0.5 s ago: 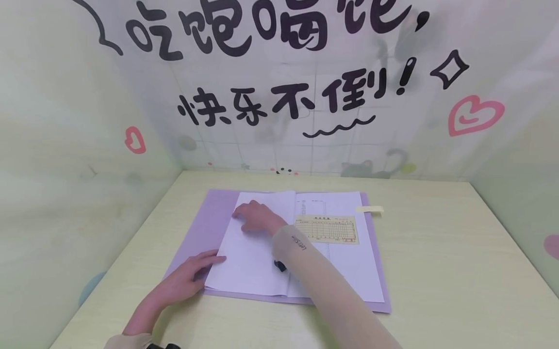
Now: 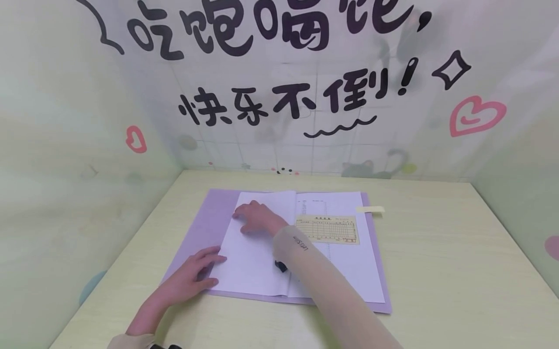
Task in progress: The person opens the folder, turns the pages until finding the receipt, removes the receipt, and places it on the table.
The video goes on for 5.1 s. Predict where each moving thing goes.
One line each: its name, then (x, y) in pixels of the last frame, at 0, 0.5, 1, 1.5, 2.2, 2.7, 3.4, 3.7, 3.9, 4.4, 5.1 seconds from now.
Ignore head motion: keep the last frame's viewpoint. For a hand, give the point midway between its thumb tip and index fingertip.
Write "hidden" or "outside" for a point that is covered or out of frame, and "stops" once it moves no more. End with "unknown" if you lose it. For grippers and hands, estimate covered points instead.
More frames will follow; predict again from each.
right hand: (230, 223) (230, 223) (235, 213) (278, 196) (334, 220) (344, 221) (346, 227) (346, 228) (346, 229) (347, 227) (349, 226)

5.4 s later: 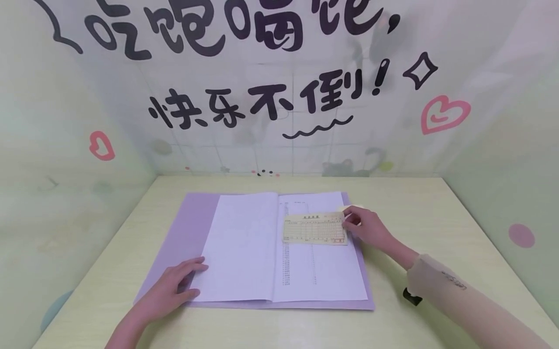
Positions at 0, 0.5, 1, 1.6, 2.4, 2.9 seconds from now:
yellow paper receipt: (314, 228) (333, 224) (365, 225) (397, 228) (401, 241) (401, 242)
right hand: (335, 222) (356, 216) (388, 217) (421, 221) (417, 230) (417, 235)

